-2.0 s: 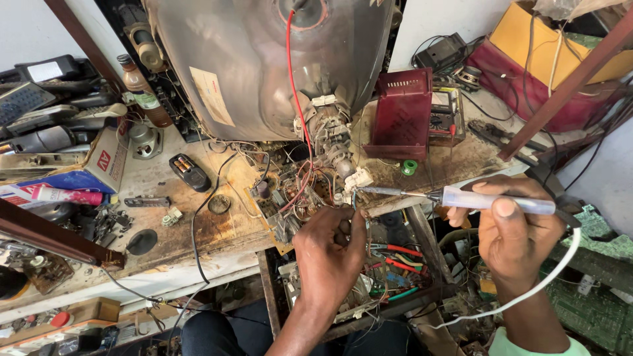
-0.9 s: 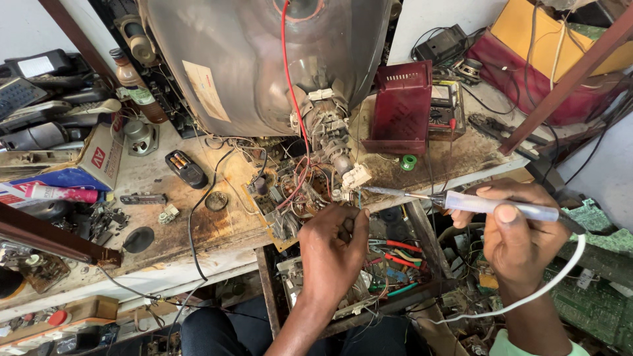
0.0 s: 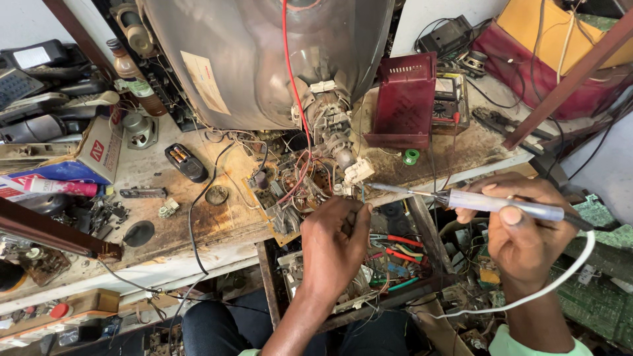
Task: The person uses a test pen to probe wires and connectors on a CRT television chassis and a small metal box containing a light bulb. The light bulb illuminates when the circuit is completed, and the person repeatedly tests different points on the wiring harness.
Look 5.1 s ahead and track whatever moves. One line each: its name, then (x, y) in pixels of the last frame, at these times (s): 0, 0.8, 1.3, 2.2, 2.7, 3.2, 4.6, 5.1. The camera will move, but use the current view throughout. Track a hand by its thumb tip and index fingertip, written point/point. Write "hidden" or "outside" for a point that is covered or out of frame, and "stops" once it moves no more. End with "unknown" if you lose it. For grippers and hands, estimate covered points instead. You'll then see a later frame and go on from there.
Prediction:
soldering iron with lavender handle: (471, 202) (478, 210) (471, 210) (471, 206) (466, 207) (462, 207) (462, 217) (459, 221)
left hand: (364, 210)/(363, 212) (363, 214)/(362, 216) (362, 212)/(360, 215) (364, 208)/(360, 209) (361, 217)/(355, 211) (354, 217)/(351, 216) (352, 215)/(352, 213) (353, 214)/(351, 208)
right hand: (509, 211)/(496, 197) (517, 226)/(507, 207) (507, 227)/(500, 209) (511, 226)/(505, 211) unknown

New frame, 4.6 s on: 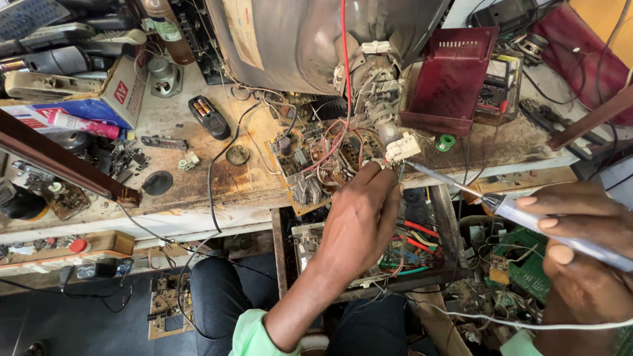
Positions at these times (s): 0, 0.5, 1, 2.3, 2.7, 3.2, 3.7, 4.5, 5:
soldering iron with lavender handle: (516, 211) (515, 214) (529, 216) (520, 217) (517, 219) (515, 215) (523, 184) stops
right hand: (556, 248)/(550, 230) (553, 252)/(543, 235) (568, 257)/(563, 236) (554, 260)/(553, 238) (552, 263)/(548, 236) (551, 257)/(546, 232) (590, 207)/(563, 182) (593, 213)/(559, 185) (593, 218)/(564, 196)

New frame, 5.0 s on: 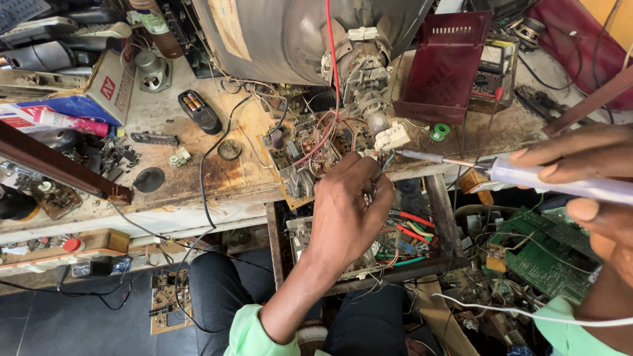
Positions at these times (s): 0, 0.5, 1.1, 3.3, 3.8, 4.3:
left hand: (382, 184)/(376, 184) (383, 183)/(376, 183) (388, 172)/(379, 182) (321, 263)/(321, 247) (323, 263)/(325, 251) (310, 269)/(309, 256)
right hand: (585, 200)/(557, 179) (575, 199)/(544, 173) (584, 195)/(562, 174) unknown

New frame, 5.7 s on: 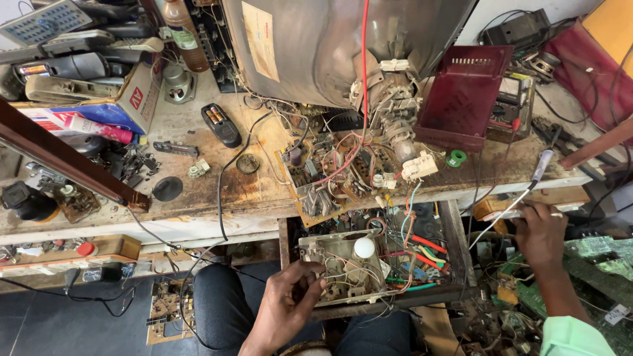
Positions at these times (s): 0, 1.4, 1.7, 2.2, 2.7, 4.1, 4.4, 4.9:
left hand: (322, 284)/(323, 270) (323, 282)/(323, 269) (320, 282)/(321, 268) (317, 281)/(317, 266) (316, 279)/(315, 267) (315, 275)/(314, 264) stops

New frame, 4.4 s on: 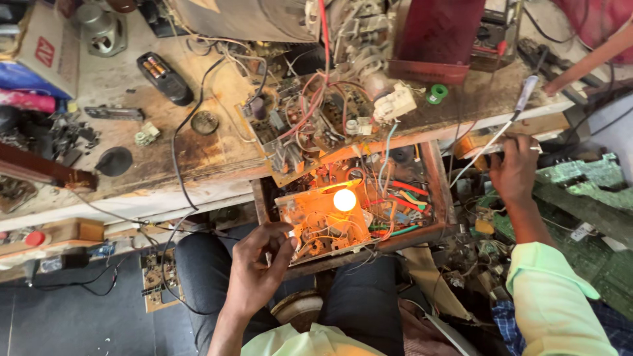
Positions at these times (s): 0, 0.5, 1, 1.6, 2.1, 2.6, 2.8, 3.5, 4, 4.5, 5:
left hand: (293, 240)/(291, 230) (293, 240)/(291, 230) (291, 242)/(290, 231) (291, 243)/(290, 232) (289, 245)/(286, 232) (293, 243)/(290, 229) (290, 243)/(287, 229) (294, 243)/(290, 229) (287, 247)/(286, 236) stops
right hand: (493, 156)/(501, 145) (495, 155)/(500, 143) (496, 157)/(502, 143) (499, 154)/(501, 145) (500, 161)/(516, 141) stops

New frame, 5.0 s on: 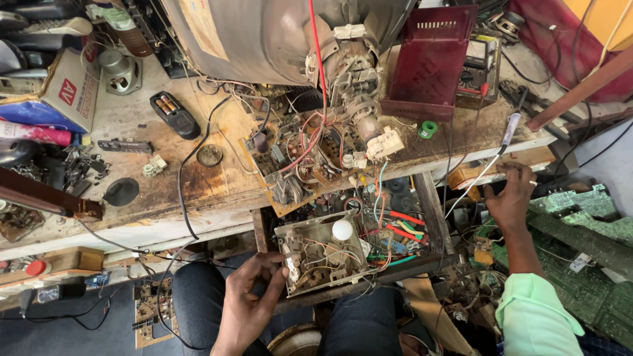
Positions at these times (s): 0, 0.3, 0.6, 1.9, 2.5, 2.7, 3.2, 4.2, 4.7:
soldering iron with lavender handle: (512, 126) (512, 126) (512, 126) (512, 126) (512, 126) (512, 126) (512, 128) (607, 183) (534, 171)
left hand: (285, 270)/(285, 260) (285, 268)/(284, 260) (284, 266)/(282, 257) (290, 264)/(288, 252) (293, 264)/(290, 252) (303, 260)/(302, 246) (347, 234)/(345, 231) (378, 201)/(375, 198) (378, 200)/(373, 202)
right hand: (484, 186)/(501, 171) (484, 186)/(501, 172) (481, 184)/(496, 173) (490, 182)/(498, 167) (495, 185)/(504, 169) (496, 184)/(505, 170) (516, 159)/(512, 143) outside outside/(613, 173)

